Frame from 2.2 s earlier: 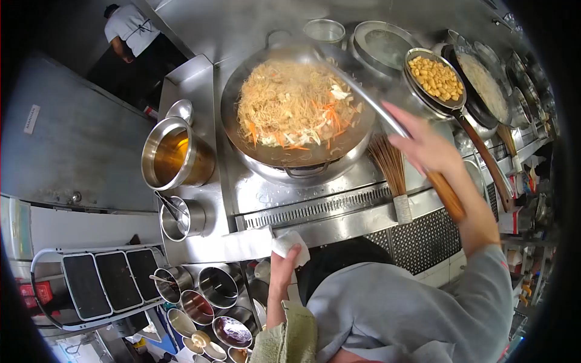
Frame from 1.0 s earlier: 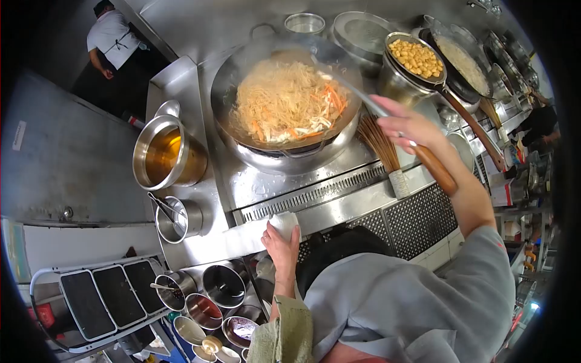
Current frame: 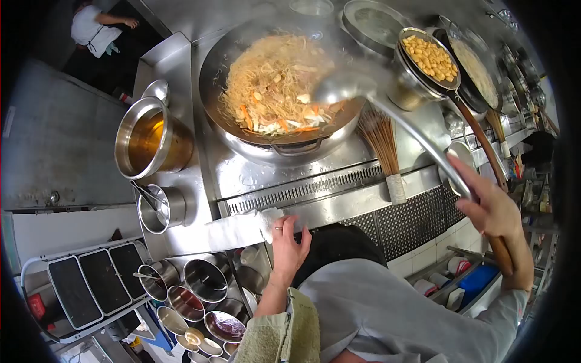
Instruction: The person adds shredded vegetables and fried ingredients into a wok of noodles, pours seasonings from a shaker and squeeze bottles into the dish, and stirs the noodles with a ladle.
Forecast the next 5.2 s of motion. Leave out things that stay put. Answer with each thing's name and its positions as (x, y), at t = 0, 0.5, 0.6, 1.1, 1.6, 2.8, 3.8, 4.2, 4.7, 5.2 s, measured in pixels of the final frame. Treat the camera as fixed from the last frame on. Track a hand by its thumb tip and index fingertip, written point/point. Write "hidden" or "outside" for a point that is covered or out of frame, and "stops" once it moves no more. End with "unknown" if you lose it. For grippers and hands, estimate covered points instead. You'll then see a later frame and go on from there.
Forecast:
steel ladle with orange wooden handle: (432, 150) (405, 157) (418, 150) (373, 121) (373, 121) (373, 121) (373, 121) (373, 121) hidden hidden
steel ladle with dark handle: hidden hidden (484, 175) (484, 175) (484, 175) (502, 155) outside outside outside outside
wire strainer with wooden handle: (451, 93) (451, 93) (451, 93) (451, 93) (451, 93) (480, 103) outside (424, 361) outside outside
batch of golden fried pieces: (429, 58) (429, 58) (429, 58) (429, 58) (429, 58) (455, 47) outside outside outside outside
left hand: (305, 229)/(294, 217) (314, 244)/(304, 231) (314, 247)/(304, 234) (369, 260)/(368, 249) (503, 167)/(498, 164) (519, 166)/(517, 175) (476, 334)/(464, 339) (474, 333)/(463, 337) (458, 352)/(447, 351) outside
right hand: (461, 198)/(453, 145) (423, 198)/(415, 157) (424, 184)/(418, 139) (418, 185)/(410, 176) (496, 204)/(494, 194) (502, 187)/(500, 182) (464, 340)/(456, 343) outside outside outside

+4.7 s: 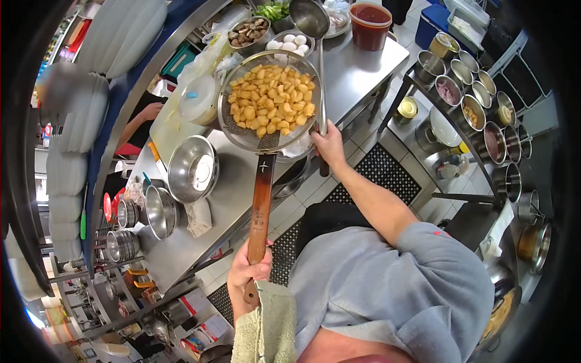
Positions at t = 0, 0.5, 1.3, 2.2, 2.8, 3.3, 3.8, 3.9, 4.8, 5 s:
steel ladle with dark handle: (321, 86) (365, 58) (362, 63) (381, 78) (377, 83) (371, 69) (378, 75) (376, 79) (382, 82) (381, 83)
wire strainer with wooden handle: (267, 156) (278, 105) (292, 98) (287, 91) (291, 93) (291, 90) (290, 86) (287, 85) (286, 82) (285, 80)
batch of golden fried pieces: (271, 98) (287, 56) (297, 56) (296, 57) (302, 60) (309, 60) (318, 62) (318, 63) (331, 70) (331, 70)
left hand: (267, 269)/(269, 242) (278, 200)/(276, 179) (314, 174)/(306, 159) (316, 162)/(306, 150) (318, 166)/(307, 154) (314, 164)/(303, 153) (310, 160)/(300, 148) (308, 160)/(298, 149) (305, 159)/(297, 157) (303, 158)/(293, 151)
right hand: (314, 133)/(317, 132) (353, 91)/(358, 94) (388, 97)/(381, 84) (419, 121)/(412, 105) (409, 115)/(402, 104) (400, 105)/(393, 88) (407, 109)/(402, 95) (408, 114)/(403, 99) (414, 122)/(409, 106) (415, 123)/(410, 105)

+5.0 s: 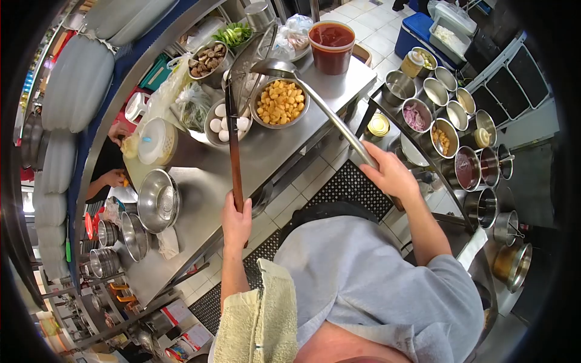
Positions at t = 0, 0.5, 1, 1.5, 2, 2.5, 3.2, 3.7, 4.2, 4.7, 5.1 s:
steel ladle with dark handle: (334, 118) (323, 170) outside outside outside outside outside outside outside outside outside
wire strainer with wooden handle: (232, 120) (221, 134) (439, 247) (481, 283) (475, 258) (469, 264) stops
left hand: (249, 201)/(240, 194) (228, 199)/(226, 192) (366, 265)/(375, 259) (464, 276)/(459, 275) (466, 235)/(470, 229) (390, 245)/(399, 240) (299, 289)/(312, 282) (264, 300)/(274, 293) (259, 317)/(265, 314) (272, 319)/(275, 315) (269, 321)/(273, 317)
right hand: (365, 168)/(362, 145) (319, 208)/(326, 186) outside outside outside outside outside outside outside outside outside

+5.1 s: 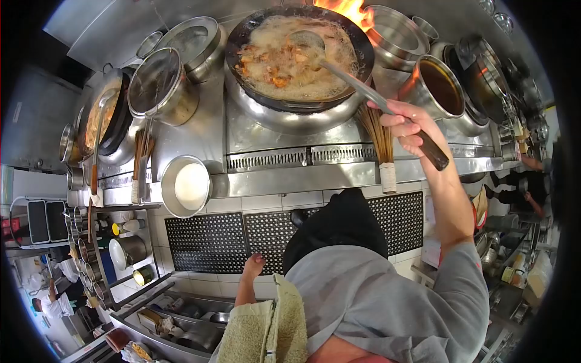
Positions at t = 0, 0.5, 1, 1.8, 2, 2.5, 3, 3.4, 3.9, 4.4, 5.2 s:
steel ladle with dark handle: (368, 92) (407, 93) (360, 81) (395, 97) (421, 100) (424, 130) hidden hidden hidden hidden hidden
paper-lined steel bowl: (141, 352) (141, 352) (141, 352) (141, 352) (141, 352) (141, 352) (141, 352) (141, 352) (141, 352) (125, 320) hidden
batch of golden fried pieces: (141, 352) (141, 352) (141, 352) (141, 352) (141, 352) (141, 352) (141, 352) (141, 352) (141, 352) (125, 320) hidden
left hand: (263, 258)/(260, 255) (281, 273)/(278, 271) (290, 288)/(289, 287) (263, 253)/(264, 254) (273, 253)/(274, 254) (282, 282)/(284, 284) (267, 293)/(264, 289) (189, 322)/(190, 319) (149, 352)/(151, 352) (136, 330)/(137, 331) (120, 255)/(122, 254)
right hand: (393, 102)/(375, 104) (437, 138)/(425, 105) (381, 110)/(371, 86) (394, 136)/(393, 111) (421, 133)/(414, 113) (421, 171)/(422, 152) (395, 125)/(404, 114) (183, 212)/(173, 196) (129, 257)/(128, 253) (125, 249)/(126, 245) (143, 236)/(148, 229)

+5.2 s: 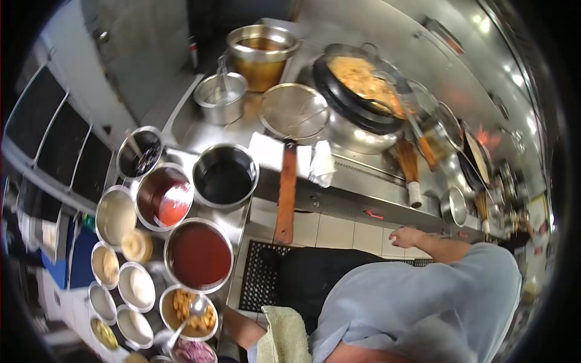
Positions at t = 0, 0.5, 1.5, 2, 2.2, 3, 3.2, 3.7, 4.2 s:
steel ladle with orange wooden handle: (410, 120) (410, 120) (411, 87) (456, 97) (459, 111) (418, 101) (428, 93) (427, 97) (421, 107)
white cloth: (321, 163) (321, 163) (321, 163) (337, 156) (355, 144) (381, 108) (381, 108) (345, 163) (349, 159)
left hand: (203, 275)/(206, 275) (233, 289)/(233, 291) (332, 175)/(311, 163) (346, 156)/(331, 150) (356, 139)/(355, 141) (380, 93)/(381, 103) (376, 92)/(381, 103) (341, 147)/(347, 160) (347, 145)/(353, 160)
right hand: (393, 246)/(390, 240) (431, 132)/(433, 127) (414, 94)/(405, 91) (478, 129)/(468, 107) (486, 149)/(478, 123) (421, 107)/(410, 103) (435, 111)/(425, 103) (430, 107)/(420, 100) (425, 115)/(413, 113)

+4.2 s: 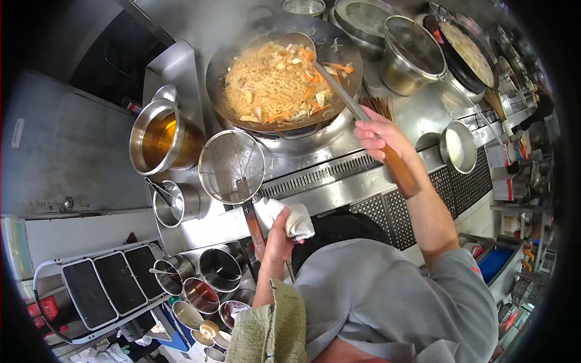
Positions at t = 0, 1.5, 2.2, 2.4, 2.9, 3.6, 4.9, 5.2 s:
steel ladle with orange wooden handle: (352, 105) (431, 112) (331, 75) (351, 100) hidden hidden (345, 104) (345, 104)
white cloth: (293, 220) (303, 217) (286, 207) (288, 209) hidden hidden (282, 212) (282, 212)
steel seasoning shaker: hidden hidden hidden hidden hidden hidden (537, 174) (482, 84)
left hand: (284, 209)/(299, 211) (294, 205)/(308, 207) (297, 206)/(273, 195) (299, 213)/(278, 195) (444, 233)/(439, 219) (502, 209)/(499, 204) (394, 247)/(388, 248) (329, 273)/(325, 272)
right hand: (361, 123)/(347, 106) (480, 154)/(463, 119) (344, 96)/(343, 75) (377, 142)/(370, 111) (539, 256)/(542, 253) unknown

